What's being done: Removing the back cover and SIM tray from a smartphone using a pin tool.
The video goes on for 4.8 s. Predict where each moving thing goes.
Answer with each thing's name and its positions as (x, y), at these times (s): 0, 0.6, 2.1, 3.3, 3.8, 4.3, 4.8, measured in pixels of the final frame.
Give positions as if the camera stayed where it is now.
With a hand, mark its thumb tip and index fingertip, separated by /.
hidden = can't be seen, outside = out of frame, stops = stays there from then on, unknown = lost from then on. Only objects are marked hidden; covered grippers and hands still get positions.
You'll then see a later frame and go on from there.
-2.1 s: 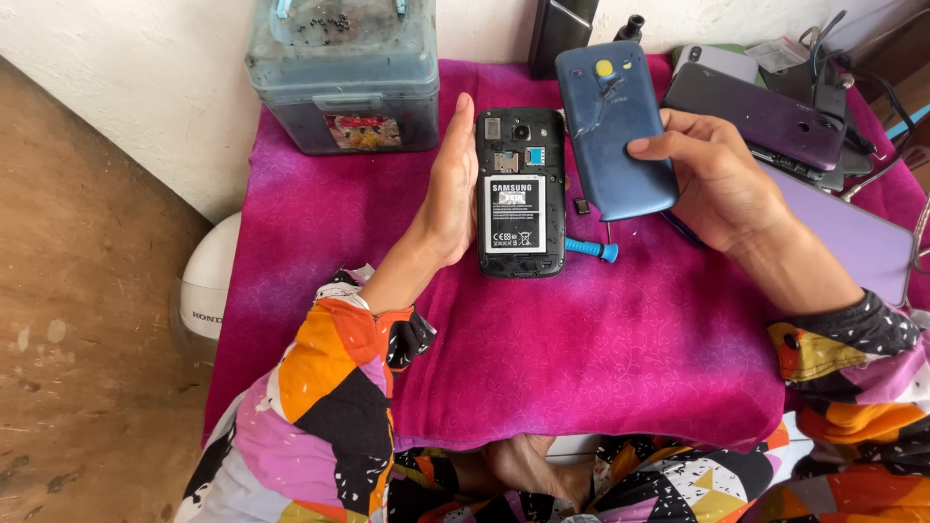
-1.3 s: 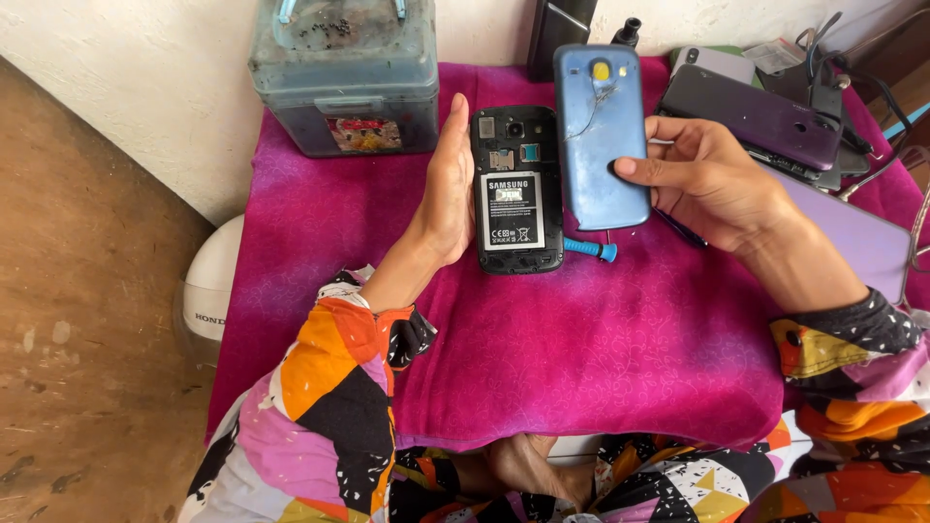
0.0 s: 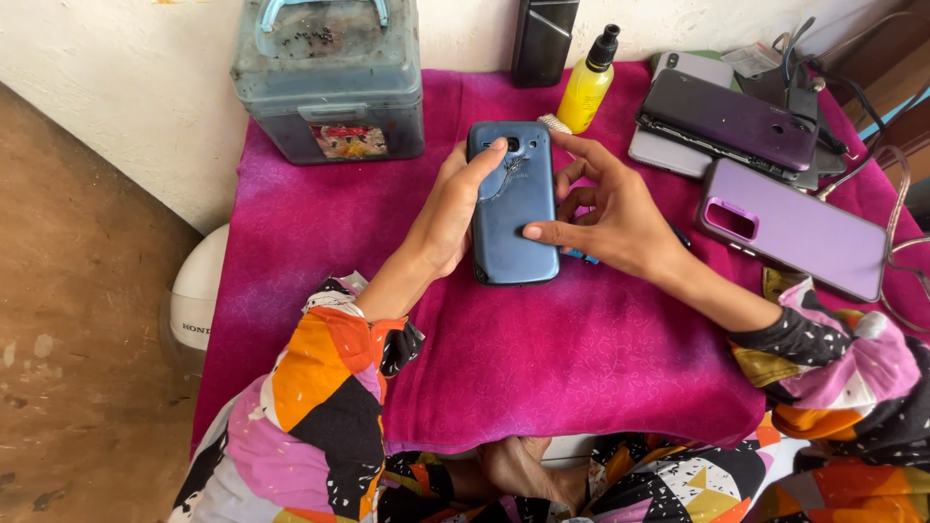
cracked blue phone back cover: (513, 202) (516, 202) (507, 201) (508, 198) (512, 202) (517, 209) (521, 219)
left hand: (502, 142)/(508, 143) (496, 142)/(511, 142) (481, 138)/(485, 138) (481, 139)/(500, 139) (493, 137)/(511, 145) (508, 143)/(519, 151) (544, 165)/(532, 153)
right hand: (531, 235)/(548, 134) (532, 238)/(556, 129) (538, 267)/(525, 223) (536, 254)/(529, 221) (531, 253)/(530, 220) (535, 216)/(528, 216) (557, 187)/(560, 198)

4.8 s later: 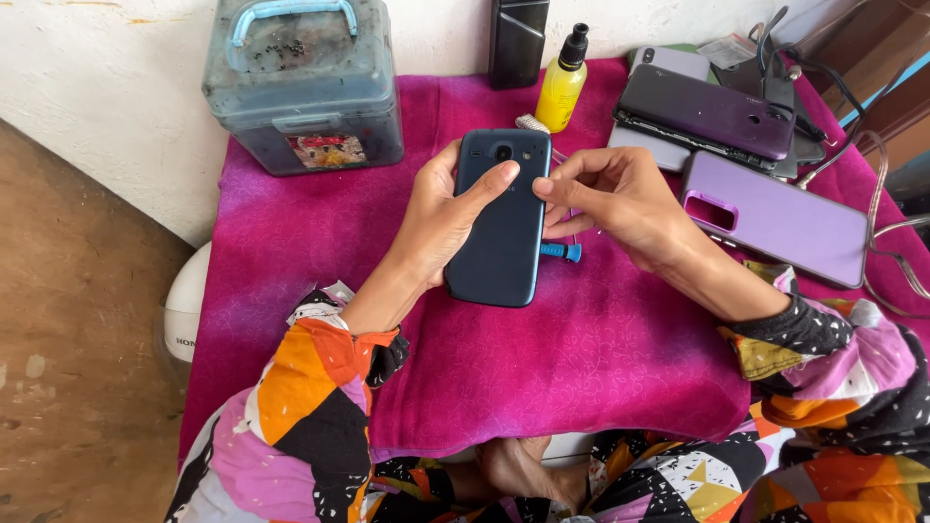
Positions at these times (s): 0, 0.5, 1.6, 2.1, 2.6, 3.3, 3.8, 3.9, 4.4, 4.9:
black Samsung smartphone: (498, 218) (504, 229) (505, 238) (512, 252) (519, 263) (515, 162) (528, 180) (526, 178) (527, 183) (536, 187)
cracked blue phone back cover: (498, 218) (504, 229) (505, 238) (512, 252) (519, 263) (515, 162) (528, 180) (526, 178) (527, 183) (536, 187)
left hand: (517, 163)/(506, 152) (530, 180)/(516, 161) (535, 195)/(527, 173) (549, 212)/(545, 183) (555, 229)/(516, 154) (520, 174)/(495, 163) (532, 191)/(508, 170) (536, 192)/(511, 173) (534, 196)/(510, 177) (538, 200)/(514, 180)
right hand: (532, 184)/(537, 195) (536, 193)/(543, 204) (547, 164)/(548, 204) (543, 172)/(552, 213) (534, 184)/(543, 212) (584, 124)/(587, 145) (592, 119)/(593, 157) (588, 122)/(594, 163) (575, 131)/(581, 165) (555, 147)/(575, 181)

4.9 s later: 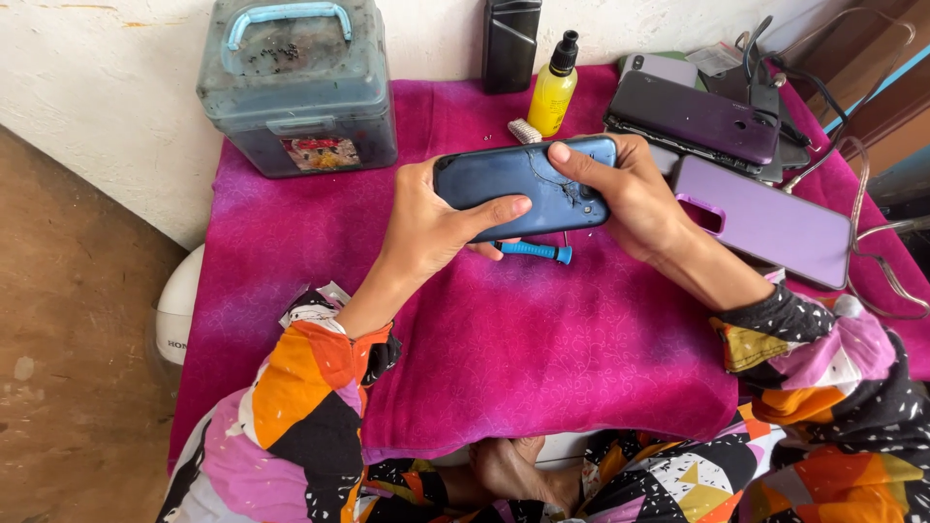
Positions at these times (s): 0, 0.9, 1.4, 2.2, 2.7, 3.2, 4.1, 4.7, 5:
black Samsung smartphone: (526, 189) (531, 192) (535, 195) (540, 202) (544, 205) (544, 211) (542, 220) (544, 216) (546, 212)
cracked blue phone back cover: (526, 189) (531, 193) (535, 198) (542, 208) (545, 212) (544, 217) (544, 223) (545, 219) (546, 215)
left hand: (527, 201)/(504, 182) (512, 184)/(494, 221) (515, 195)/(494, 229) (529, 199)/(484, 232) (532, 206)/(480, 238) (532, 216)/(495, 240) (527, 225)/(491, 248) (527, 223)/(497, 243) (530, 224)/(511, 234)
right hand: (545, 150)/(564, 183) (557, 152)/(572, 174) (549, 173)/(551, 164) (537, 200)/(541, 185) (533, 200)/(539, 182) (524, 210)/(526, 197) (512, 232)/(514, 216) (518, 231)/(521, 212) (528, 223)/(531, 207)

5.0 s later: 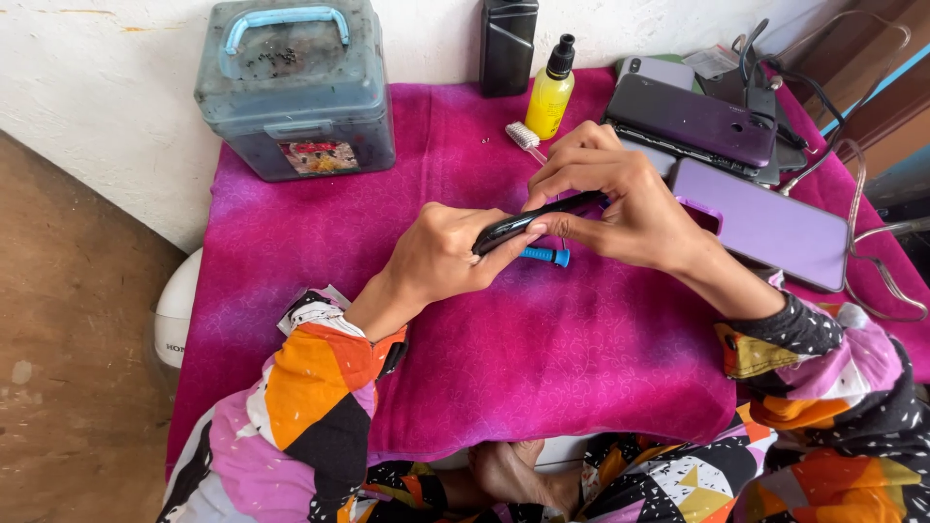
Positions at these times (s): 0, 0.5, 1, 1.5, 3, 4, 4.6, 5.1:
black Samsung smartphone: (543, 218) (535, 208) (532, 199) (529, 191) (500, 170) (484, 190) (480, 202) (484, 207)
cracked blue phone back cover: (543, 221) (537, 214) (534, 205) (529, 194) (500, 170) (484, 187) (480, 198) (484, 202)
left hand: (528, 230)/(509, 239) (519, 217)/(493, 237) (518, 203)/(477, 237) (511, 194)/(471, 233) (466, 158)/(469, 200) (446, 165)/(474, 150) (446, 177)/(479, 160) (453, 176)/(486, 161)
right hand: (526, 229)/(529, 212) (534, 210)/(535, 190) (548, 191)/(550, 169) (560, 170)/(562, 158) (564, 121)/(552, 166) (565, 201)/(574, 174) (561, 202)/(565, 185) (560, 234)/(549, 223)

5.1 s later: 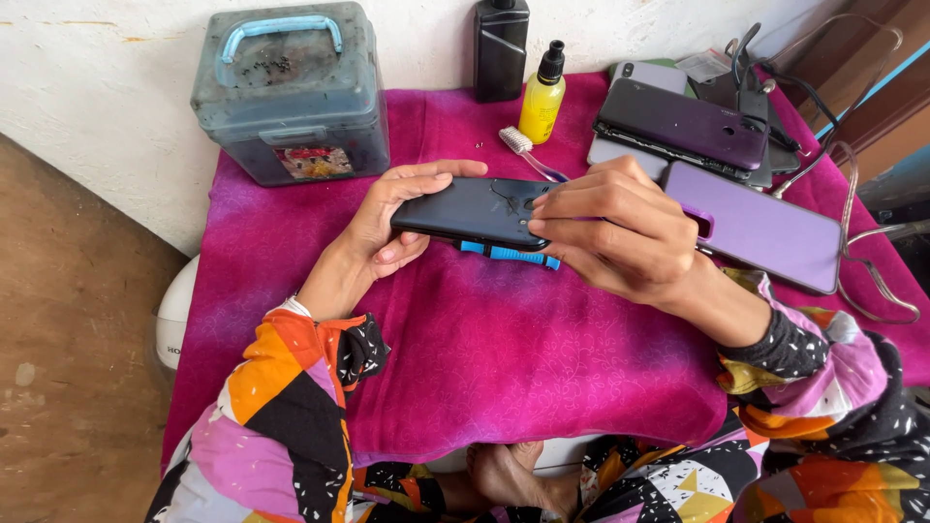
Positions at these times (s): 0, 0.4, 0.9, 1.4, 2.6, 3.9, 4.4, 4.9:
black Samsung smartphone: (477, 214) (476, 211) (477, 210) (477, 210) (498, 207) (498, 188) (496, 201) (505, 200)
cracked blue phone back cover: (477, 209) (476, 207) (477, 205) (477, 204) (498, 203) (498, 184) (496, 197) (505, 194)
left hand: (448, 183)/(481, 168) (442, 184)/(476, 170) (443, 186)/(481, 173) (440, 186)/(477, 174) (465, 185)/(492, 173) (510, 223)/(463, 120) (512, 217)/(470, 164) (517, 219)/(472, 186)
right hand: (548, 242)/(538, 230) (540, 236)/(534, 226) (549, 230)/(531, 217) (531, 236)/(523, 208) (509, 232)/(511, 211) (520, 213)/(519, 188) (516, 221)/(501, 201) (517, 220)/(514, 190)

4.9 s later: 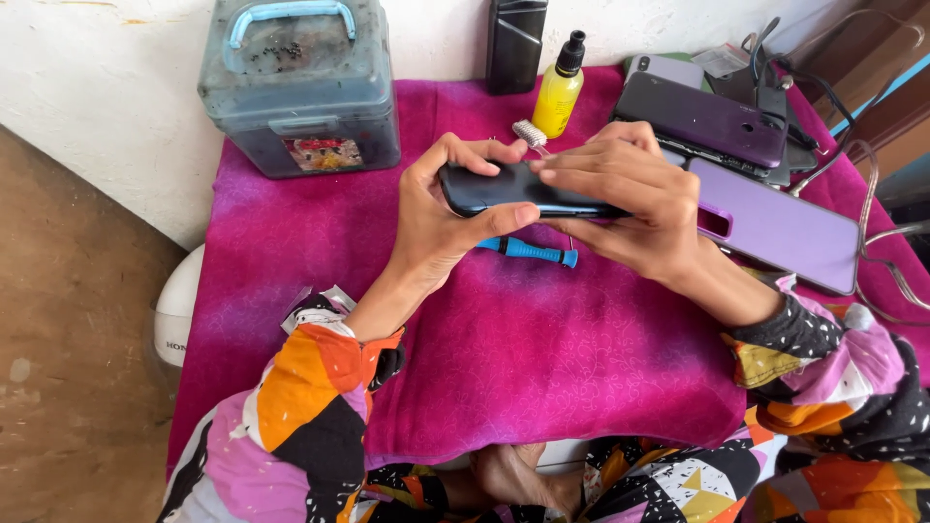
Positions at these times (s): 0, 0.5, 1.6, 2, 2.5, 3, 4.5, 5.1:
black Samsung smartphone: (529, 193) (531, 209) (527, 217) (525, 195) (512, 199) stops
cracked blue phone back cover: (529, 187) (532, 204) (527, 215) (525, 190) (513, 195) stops
left hand: (539, 213)/(492, 178) (534, 227)/(537, 197) (515, 216)/(516, 205) (535, 240)/(483, 105) (539, 234)/(521, 200) (542, 230)/(526, 201) (563, 232)/(501, 164) (559, 223)/(508, 193)
right hand: (541, 214)/(540, 182) (560, 218)/(550, 196) (522, 216)/(529, 211) (552, 211)/(543, 205) (530, 225)/(531, 210) (539, 211)/(535, 210) (563, 252)/(531, 230) (551, 239)/(532, 227)

